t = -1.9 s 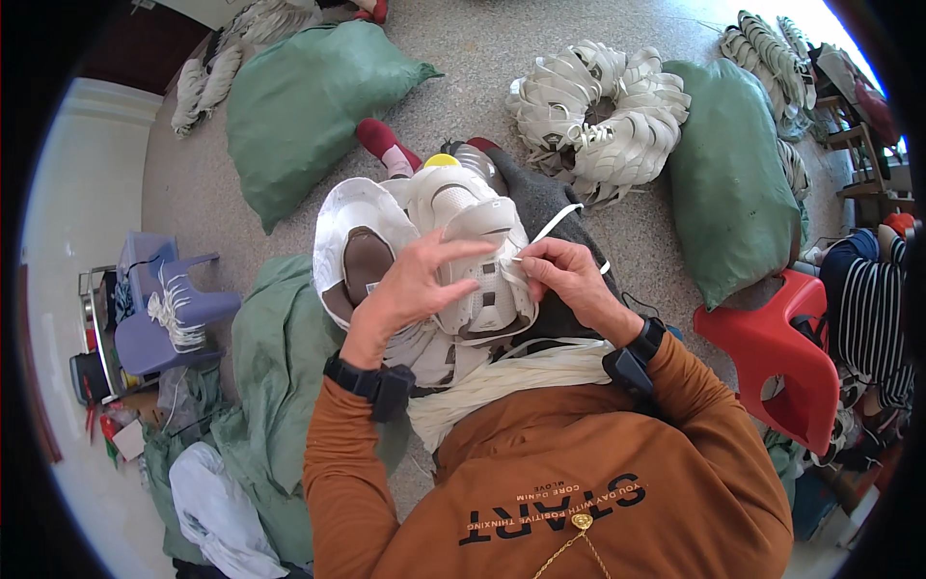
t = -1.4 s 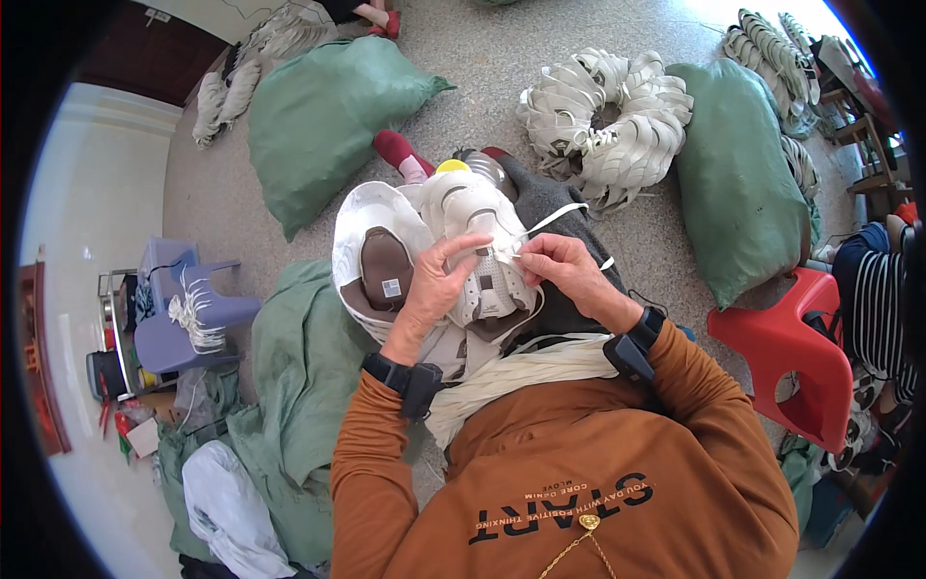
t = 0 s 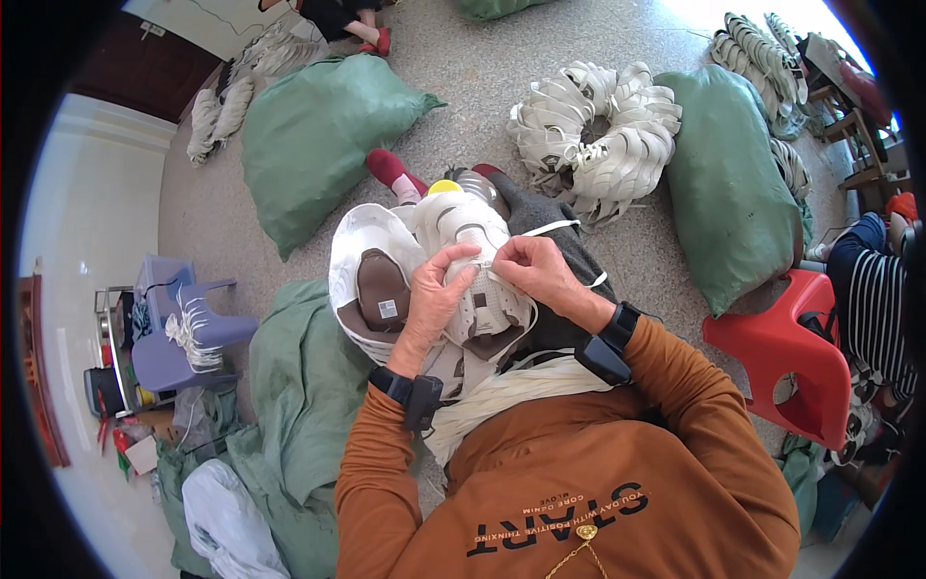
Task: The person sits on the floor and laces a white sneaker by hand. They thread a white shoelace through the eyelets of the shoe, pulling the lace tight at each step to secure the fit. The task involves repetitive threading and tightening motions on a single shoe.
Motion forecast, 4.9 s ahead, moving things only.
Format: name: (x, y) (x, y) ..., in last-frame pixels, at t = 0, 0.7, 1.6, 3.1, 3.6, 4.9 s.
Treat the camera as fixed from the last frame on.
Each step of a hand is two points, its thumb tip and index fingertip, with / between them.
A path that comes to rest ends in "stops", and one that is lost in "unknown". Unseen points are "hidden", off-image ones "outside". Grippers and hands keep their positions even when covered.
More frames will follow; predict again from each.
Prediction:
white shoelace: (495, 263) (483, 249) (460, 269) (533, 238) (516, 245) (539, 233)
left hand: (476, 270)/(480, 251) (457, 255)/(481, 244) (483, 307)/(487, 285) (432, 259)/(428, 255) (459, 251)/(458, 250) (463, 265)/(464, 258)
right hand: (496, 266)/(497, 268) (486, 268)/(486, 258) (382, 232)/(383, 225) (670, 189)/(664, 187) (526, 301)/(530, 271) (476, 276)/(486, 273)

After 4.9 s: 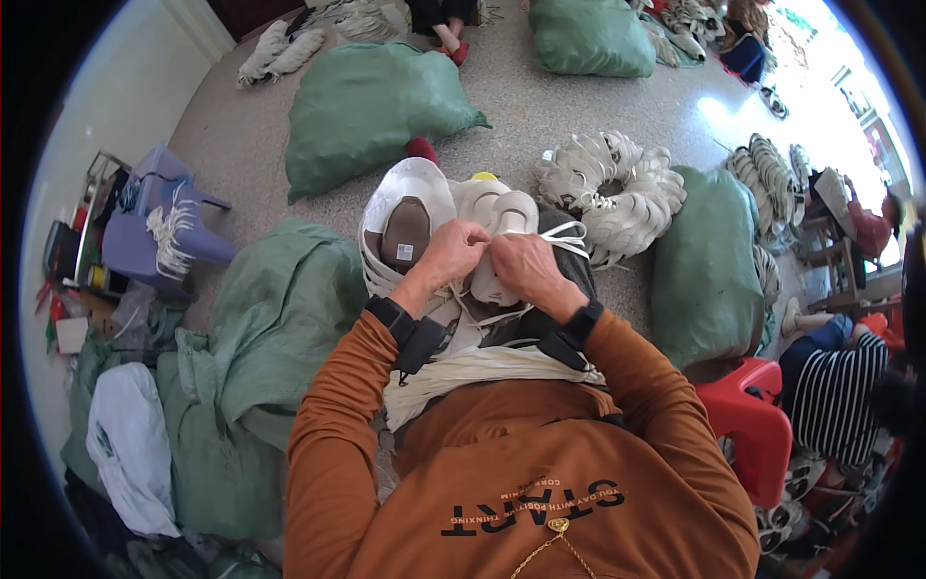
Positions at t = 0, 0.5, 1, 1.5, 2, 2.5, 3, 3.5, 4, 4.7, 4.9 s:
white shoelace: (556, 239) (519, 247) (539, 251) (523, 239) (511, 243) (532, 240) (492, 322) (537, 298) (527, 290) stops
left hand: (484, 243)/(485, 240) (491, 248)/(483, 244) (504, 325)/(505, 319) (455, 315)/(459, 308) (443, 304)/(450, 294) (510, 269)/(480, 227) (517, 260)/(479, 222) (525, 320)/(526, 315) (528, 319)/(524, 313) (530, 317)/(530, 307) (528, 314)/(528, 304)
right hand: (492, 255)/(501, 257) (540, 357)/(543, 375) (617, 249)/(611, 239) (462, 301)/(460, 289) (471, 308)/(467, 298) (520, 302)/(512, 290) (463, 519)/(457, 531) (593, 252)/(589, 251) (533, 198)/(535, 191) (508, 209)/(509, 205) (528, 239)/(531, 234)

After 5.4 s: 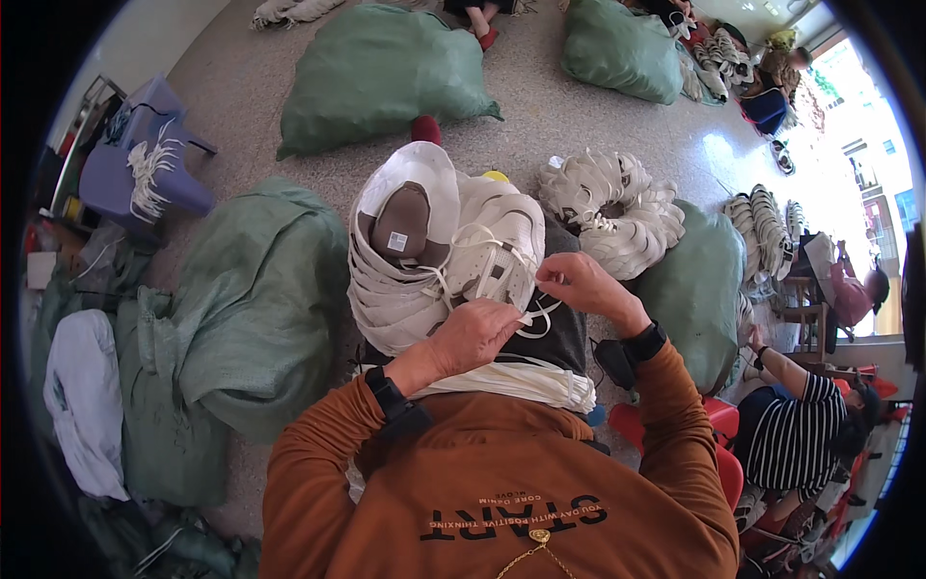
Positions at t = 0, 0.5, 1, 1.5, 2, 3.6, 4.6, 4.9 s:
white shoelace: (527, 297) (518, 290) (515, 287) (491, 341) (483, 315) (530, 302) (508, 302) (505, 297)
left hand: (517, 328)/(516, 320) (518, 329)/(516, 321) (523, 306)/(524, 321) (465, 409)/(462, 440) (483, 359)/(486, 384) (513, 311)/(511, 329) (478, 316)/(488, 352) (470, 318)/(483, 347)
right hand: (544, 284)/(543, 280) (562, 269)/(564, 265) (525, 202)/(539, 189) (506, 211)/(522, 202) (508, 244)/(502, 237) (562, 233)/(572, 216) (509, 328)/(532, 283) (512, 315)/(525, 281)

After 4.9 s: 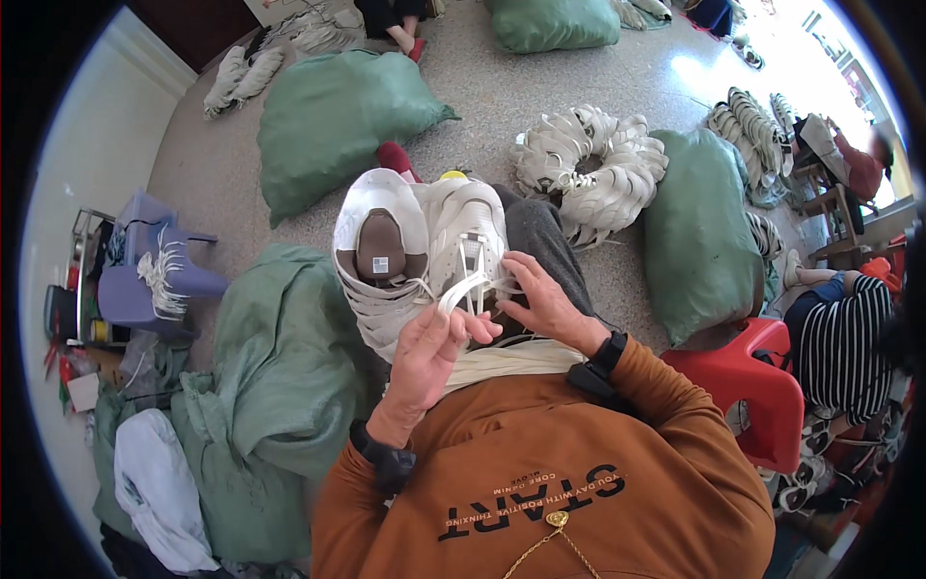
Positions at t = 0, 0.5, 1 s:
white shoelace: (466, 285) (507, 299) (530, 238)
left hand: (440, 314)/(461, 336) (536, 356)/(530, 359) (502, 208)/(523, 258)
right hand: (508, 299)/(509, 263) (474, 300)/(458, 256) (485, 288)/(479, 263)

